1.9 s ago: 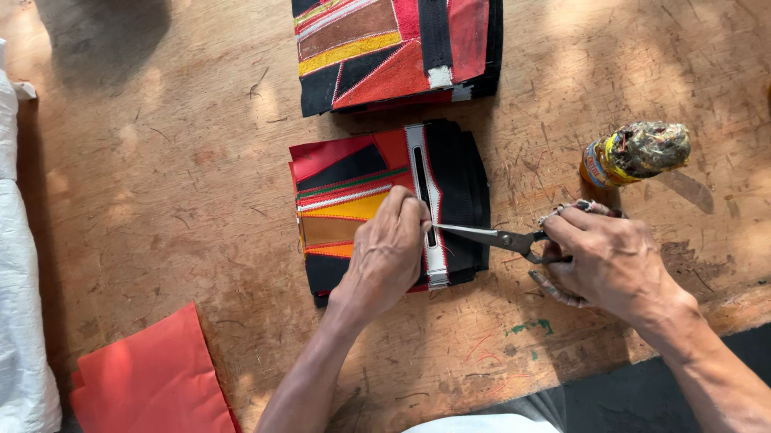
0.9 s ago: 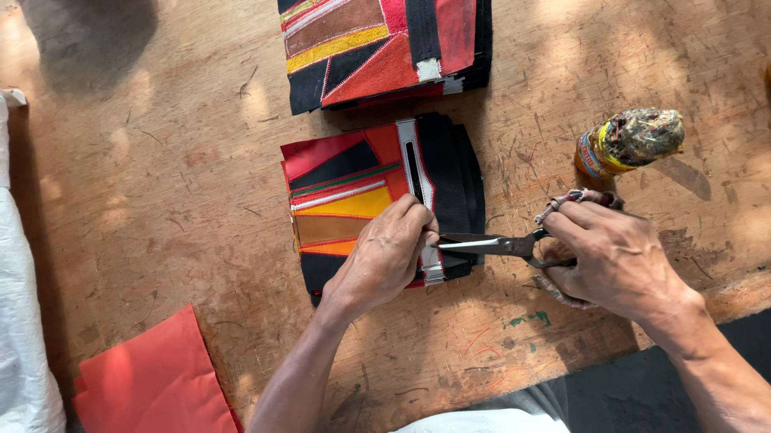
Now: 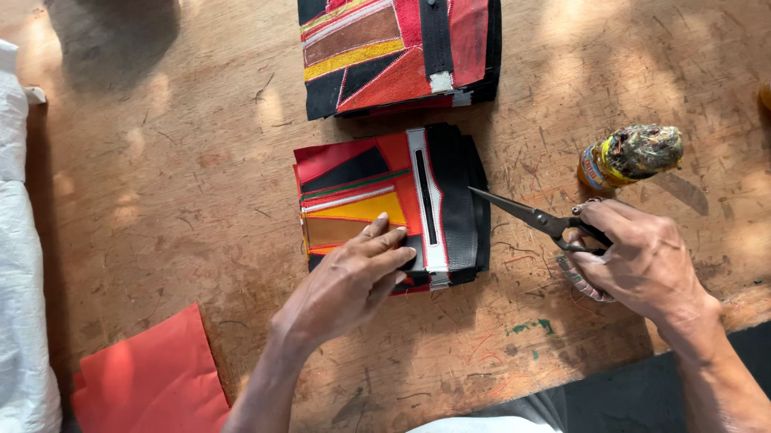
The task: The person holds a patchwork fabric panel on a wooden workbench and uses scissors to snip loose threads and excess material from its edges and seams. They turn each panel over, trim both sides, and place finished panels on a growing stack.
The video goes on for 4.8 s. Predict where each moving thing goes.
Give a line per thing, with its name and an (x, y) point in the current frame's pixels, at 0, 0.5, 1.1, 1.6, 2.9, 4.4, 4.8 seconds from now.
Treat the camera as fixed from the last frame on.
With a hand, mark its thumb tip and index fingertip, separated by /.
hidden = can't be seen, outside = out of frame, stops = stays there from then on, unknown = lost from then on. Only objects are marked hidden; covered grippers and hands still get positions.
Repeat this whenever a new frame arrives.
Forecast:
black scissors with cloth-wrapped handles: (552, 225) (573, 215) (532, 238) (519, 230) (504, 216) (501, 235) (507, 235)
patchwork panel with orange, tan and yellow wedges: (385, 209) (380, 242) (378, 253) (380, 253) (380, 253) (380, 253) (388, 258)
left hand: (402, 279)/(414, 255) (332, 185)/(359, 172) (400, 197)/(404, 189) (401, 197)/(399, 197) (416, 188)/(409, 190) (383, 184)/(383, 195) (347, 254)/(290, 219)
right hand: (570, 240)/(579, 218) (587, 238)/(598, 211) (548, 263)/(562, 223) (539, 257)/(548, 215) (531, 240)/(537, 205) (522, 255)/(537, 239) (520, 264)/(544, 253)

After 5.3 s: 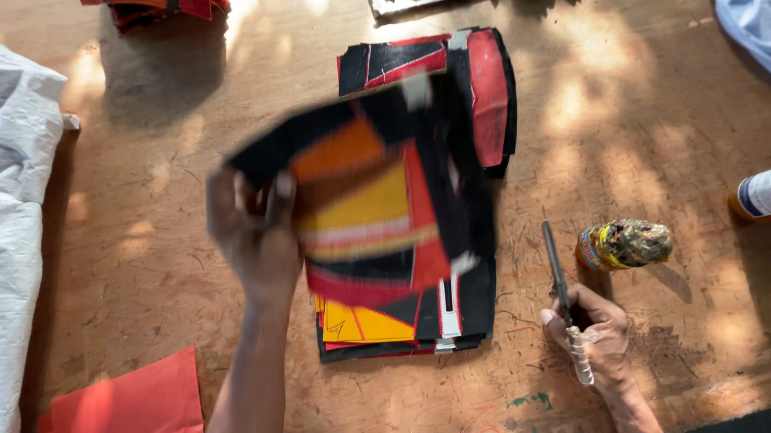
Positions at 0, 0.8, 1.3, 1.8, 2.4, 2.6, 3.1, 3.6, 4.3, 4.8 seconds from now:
black scissors with cloth-wrapped handles: (564, 301) (549, 321) (556, 325) (549, 323) (535, 315) (536, 315) (535, 308) (534, 305) (531, 308) (523, 314)
patchwork panel with orange, tan and yellow wedges: (373, 192) (431, 138) stops
left hand: (287, 177)/(262, 161) (440, 280)/(448, 259) (451, 299)/(453, 294) (436, 260)/(434, 257) (426, 267)/(425, 265) (427, 268)/(425, 265) (427, 269)/(425, 266) (426, 270)/(425, 269) (437, 315)/(435, 306) (440, 304)/(433, 304)
right hand: (546, 315)/(558, 318) (540, 333)/(559, 325) (572, 348)/(584, 317) (570, 348)/(581, 305) (565, 330)/(567, 298) (564, 328)/(568, 299) (562, 328)/(566, 294) (570, 323)/(564, 284) (562, 323)/(568, 294) (552, 327)/(555, 301)

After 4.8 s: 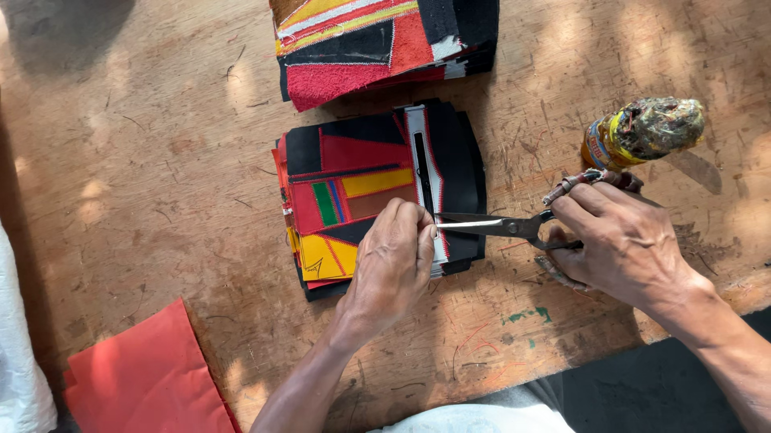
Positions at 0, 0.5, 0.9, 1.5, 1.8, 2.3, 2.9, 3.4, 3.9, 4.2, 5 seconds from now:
black scissors with cloth-wrapped handles: (526, 229) (540, 226) (560, 232) (524, 242) (551, 222) (579, 211) (565, 222) (540, 239) (530, 240) (507, 221) (530, 236)
patchwork panel with short green and blue stripes: (384, 191) (384, 191) (384, 191) (384, 191) (384, 191) (322, 218) (366, 221) (364, 250) stops
patchwork panel with brown patches and yellow triangle: hidden hidden hidden hidden hidden (366, 277) (336, 316) stops
left hand: (433, 229)/(426, 229) (449, 271)/(445, 271) (433, 242)/(438, 240) (434, 226)/(430, 221) (396, 272)/(400, 218) (301, 201)/(330, 188) (379, 164)/(378, 145) (408, 205)/(407, 201) (421, 192)/(417, 187) (418, 186)/(410, 184) (402, 231)/(414, 223)
right hand: (558, 239)/(561, 211) (565, 254)/(575, 212) (585, 262)/(600, 212) (555, 258)/(558, 225) (577, 246)/(589, 214) (597, 237)/(610, 200) (584, 243)/(596, 217) (556, 258)/(569, 222) (546, 264)/(567, 225) (527, 243)/(540, 207) (551, 262)/(560, 216)

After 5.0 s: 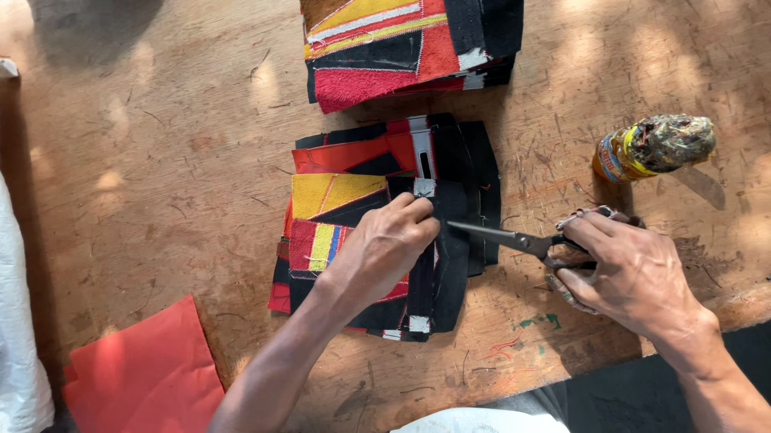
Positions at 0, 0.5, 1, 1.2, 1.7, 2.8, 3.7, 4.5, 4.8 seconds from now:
black scissors with cloth-wrapped handles: (536, 245) (522, 244) (539, 246) (530, 240) (539, 237) (519, 234) (536, 225) (560, 228) (561, 231)
patchwork panel with short green and blue stripes: (378, 251) (378, 251) (378, 251) (378, 251) (378, 251) (378, 251) (383, 260) outside (402, 3)
left hand: (411, 236)/(423, 229) (419, 210)/(413, 207) (413, 225)/(428, 219) (419, 214)/(415, 209) (432, 232)/(420, 224) (375, 185)/(366, 188) (355, 237)/(288, 197) outside (406, 144)/(420, 2)
right hand: (557, 272)/(566, 227) (526, 276)/(554, 228) (547, 274)/(573, 227) (540, 271)/(566, 224) (551, 267)/(571, 220) (524, 259)/(555, 244) (543, 249)/(553, 243) (541, 251)/(564, 247) (546, 257)/(568, 250)

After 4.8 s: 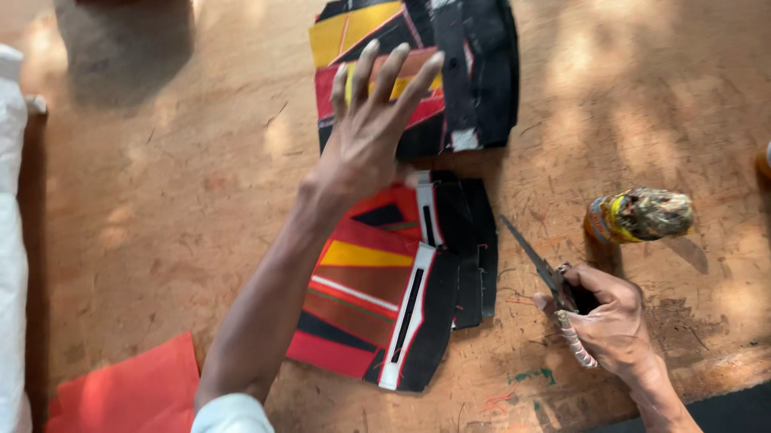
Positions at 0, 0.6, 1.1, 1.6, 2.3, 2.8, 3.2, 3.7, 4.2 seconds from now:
black scissors with cloth-wrapped handles: (554, 283) (552, 278) (546, 281) (554, 280) (516, 284) (517, 279) (536, 289) (511, 289) (537, 292)
patchwork panel with brown patches and yellow triangle: (371, 306) (369, 310) (373, 276) (381, 239) stops
left hand: (407, 190)/(427, 68) (386, 238)/(372, 235) (394, 225)/(391, 212) (412, 259)/(407, 254) (422, 255)/(416, 255) (444, 292)/(430, 293) (434, 286)/(438, 280) (426, 265)/(423, 263) (417, 268)/(424, 267)
right hand: (539, 307)/(561, 301) (535, 300)/(562, 295) (530, 302)/(557, 300) (537, 301)/(562, 298) (537, 310)/(548, 272) (548, 286)/(551, 269) (560, 311)/(566, 270) (541, 309)/(545, 272) (562, 313)/(566, 270)

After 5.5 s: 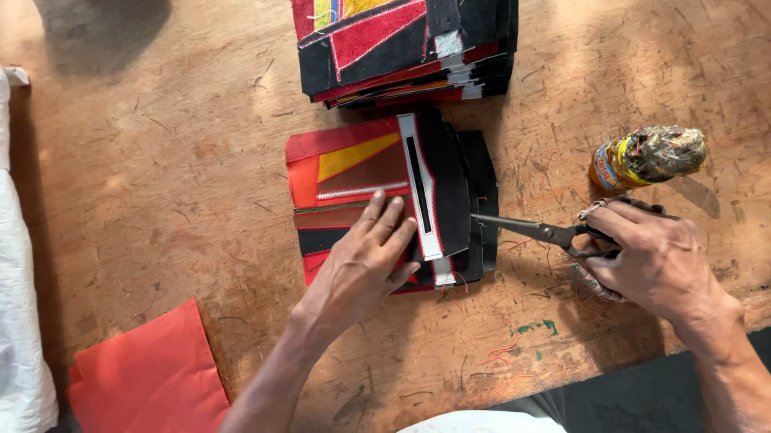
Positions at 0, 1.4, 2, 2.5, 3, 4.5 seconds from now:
black scissors with cloth-wrapped handles: (559, 236) (538, 250) (524, 238) (534, 237) (523, 246) (546, 236)
patchwork panel with brown patches and yellow triangle: (378, 197) (382, 264) (382, 262) (382, 262) (382, 262) (378, 28)
left hand: (407, 260)/(408, 220) (441, 223)/(433, 212) (431, 206)/(420, 203) (398, 209)/(399, 208) (416, 227)/(413, 233) (268, 10)/outside
right hand: (584, 253)/(591, 223) (556, 275)/(565, 232) (546, 262)/(554, 219) (558, 258)/(569, 224) (545, 266)/(555, 226) (560, 266)/(568, 248)

